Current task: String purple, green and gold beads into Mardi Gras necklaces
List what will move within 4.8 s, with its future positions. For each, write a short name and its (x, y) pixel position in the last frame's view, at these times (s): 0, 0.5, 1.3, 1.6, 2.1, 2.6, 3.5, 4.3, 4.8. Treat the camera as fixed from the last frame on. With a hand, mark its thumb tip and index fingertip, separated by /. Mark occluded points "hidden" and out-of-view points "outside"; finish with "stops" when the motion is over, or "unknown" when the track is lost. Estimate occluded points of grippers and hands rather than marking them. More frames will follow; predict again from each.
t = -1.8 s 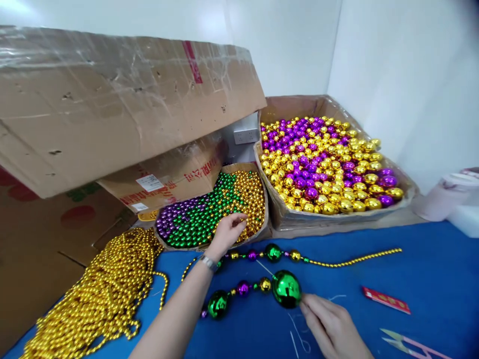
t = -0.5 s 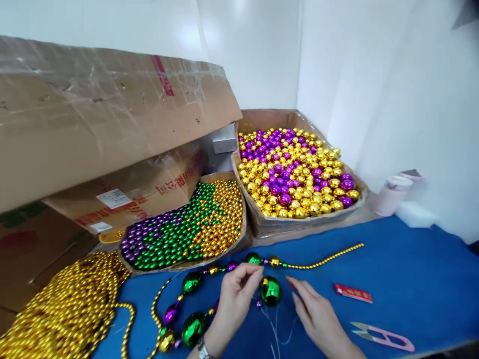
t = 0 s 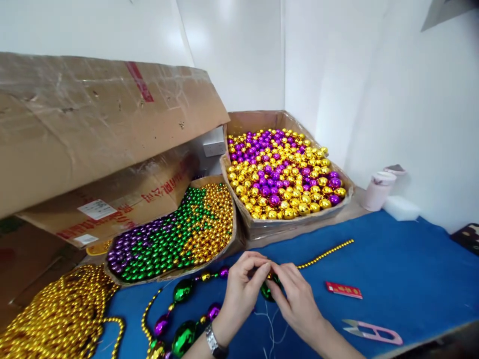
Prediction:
long beading needle: (271, 271) (264, 237) (274, 247) (272, 249) (283, 249) (272, 231) (248, 268) (248, 304) (247, 306)
large green bead: (269, 287) (273, 309) stops
medium purple bead: hidden hidden hidden hidden (279, 196) (198, 269) (222, 311) (211, 293) (212, 296)
left hand: (270, 267)/(274, 271) (260, 241)/(262, 249) (258, 187)/(257, 186) (247, 191)/(245, 184) (282, 203)/(282, 194) (197, 267)/(203, 253) (215, 306)/(220, 295) (203, 291)/(207, 279) (206, 294)/(206, 281)
right hand: (272, 284)/(265, 270) (273, 280)/(263, 278) (283, 273)/(274, 277) (282, 275)/(272, 277) (289, 279)/(280, 279) (279, 268)/(268, 265) (274, 302)/(264, 297) (279, 323)/(267, 324) (282, 323)/(270, 322)

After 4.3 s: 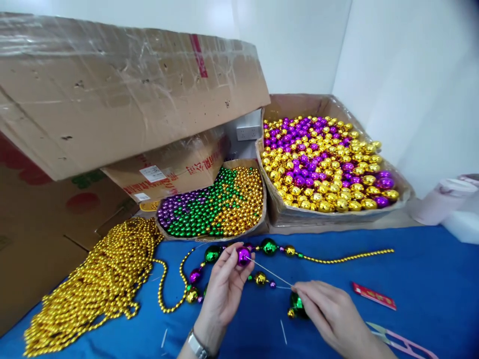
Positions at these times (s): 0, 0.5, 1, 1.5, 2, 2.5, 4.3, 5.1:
long beading needle: (273, 274) (272, 276) (271, 277) (267, 270) (271, 262) (268, 260) (305, 240) (281, 248)
medium purple bead: (243, 256) (244, 259) (250, 264) (271, 274) (285, 272) (281, 271) (315, 253) (294, 261)
small green bead: hidden hidden hidden hidden hidden (220, 211) (305, 240) (282, 248)
medium gold bead: hidden hidden hidden hidden hidden hidden (310, 192) (264, 219)
left hand: (237, 253)/(239, 244) (240, 256)/(239, 245) (254, 266)/(242, 246) (252, 265)/(244, 241) (224, 219)/(222, 216) (229, 215)/(229, 211) (317, 196)/(316, 191) (261, 219)/(260, 210)
right hand: (303, 296)/(291, 295) (306, 298)/(293, 294) (302, 301)/(289, 297) (300, 297)/(287, 293) (300, 291)/(294, 291) (297, 286)/(289, 289) (323, 266)/(318, 276) (308, 278)/(305, 287)

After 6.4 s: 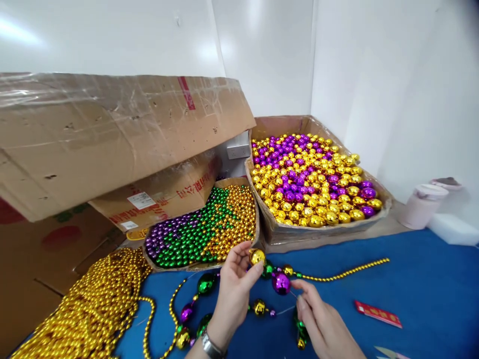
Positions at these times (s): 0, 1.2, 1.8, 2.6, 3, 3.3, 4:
long beading needle: (273, 274) hidden hidden (260, 287) (266, 279) (293, 276) (278, 283)
medium purple bead: (281, 283) hidden hidden (278, 303) (282, 292) (305, 288) (282, 339)
small green bead: (269, 270) hidden hidden (267, 291) (269, 281) (296, 278) hidden
medium gold bead: (257, 258) hidden hidden (251, 283) (255, 274) (288, 273) (295, 344)
small purple bead: hidden (153, 235) (195, 241) (242, 275) (242, 263) (276, 261) hidden
left hand: (262, 264)/(252, 245) (159, 234)/(157, 233) (192, 241)/(194, 235) (230, 265)/(231, 258) (245, 266)/(242, 257) (275, 259)/(276, 257) (272, 256)/(271, 260)

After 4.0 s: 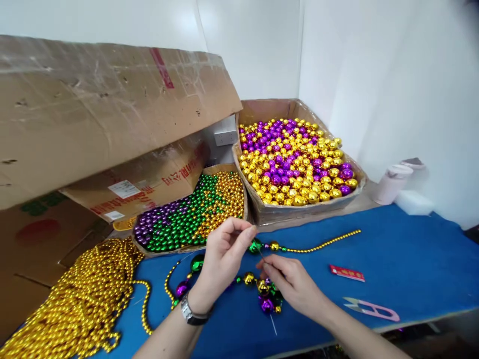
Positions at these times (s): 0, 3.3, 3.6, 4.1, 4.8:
long beading needle: (260, 253) (254, 270) (243, 291) (240, 291) (244, 295)
large green bead: hidden (105, 332) (201, 279) (205, 283) (226, 291)
left hand: (254, 230)/(253, 234) (109, 320)/(124, 301) (188, 277)/(198, 261) (197, 281)/(202, 261) (235, 303)/(217, 264)
right hand: (265, 266)/(256, 270) (280, 301)/(268, 287) (274, 319)/(258, 310) (275, 315)/(260, 309) (274, 311)/(260, 308)

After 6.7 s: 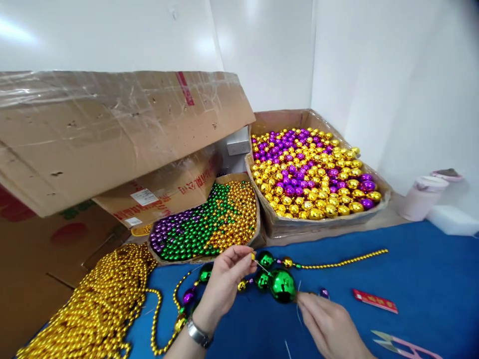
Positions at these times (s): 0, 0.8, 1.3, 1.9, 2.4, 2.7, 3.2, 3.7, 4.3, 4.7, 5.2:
long beading needle: (272, 276) (291, 266) (374, 232) (473, 219) (375, 235) (358, 238) (328, 243) (319, 247) (293, 269) (290, 275) (292, 279)
partly strung Mardi Gras necklace: (210, 284) (210, 284) (210, 284) (234, 277) (222, 282) stops
small purple bead: (324, 293) (324, 293) (313, 295) (300, 296) (278, 308) stops
large green bead: (282, 286) (297, 313) (331, 298) (291, 298) stops
small gold bead: (252, 256) (287, 281) (313, 300) stops
medium purple bead: hidden hidden hidden hidden hidden hidden (289, 182) (288, 210) (265, 244) (262, 250) (265, 256)
left hand: (253, 260)/(253, 253) (286, 256)/(290, 257) (348, 336)/(340, 275) (296, 308)/(297, 303) (284, 272)/(280, 267) (298, 191)/(298, 186) (298, 193)/(295, 185) (291, 206)/(293, 199) (258, 238)/(264, 229) (256, 244)/(264, 235) (263, 253)/(268, 241)
right hand: (303, 308)/(297, 315) (298, 293)/(289, 298) (367, 267)/(350, 261) (448, 242)/(436, 236) (380, 266)/(366, 258) (365, 270)/(350, 263) (340, 273)/(326, 270) (340, 284)/(327, 274) (326, 305)/(311, 295) (326, 308)/(311, 301) (330, 308)/(314, 300)

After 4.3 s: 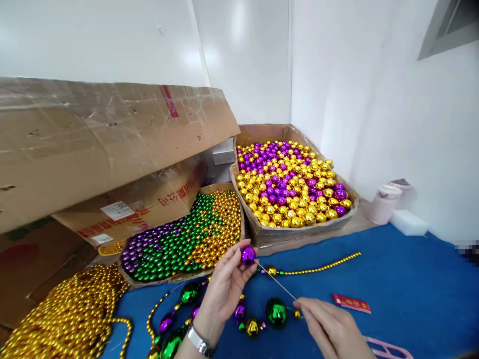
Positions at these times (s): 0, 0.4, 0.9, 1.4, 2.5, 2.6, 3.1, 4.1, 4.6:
long beading needle: (275, 280) (273, 287) (275, 291) (274, 293) hidden hidden (262, 292) (302, 293) (313, 289)
medium purple bead: (248, 256) (245, 263) (248, 269) (251, 278) hidden hidden (278, 306) (303, 296) hidden
small green bead: hidden hidden hidden hidden hidden (198, 251) (237, 271) hidden hidden
left hand: (241, 251)/(248, 241) (239, 257)/(247, 247) (246, 266)/(251, 253) (250, 276)/(248, 260) (181, 256)/(180, 256) (197, 256)/(200, 252) (234, 270)/(238, 266) (299, 281)/(304, 284) (318, 298)/(324, 307)
right hand: (307, 315)/(293, 307) (307, 319)/(294, 313) (311, 318)/(297, 311) (299, 322)/(287, 311) unknown

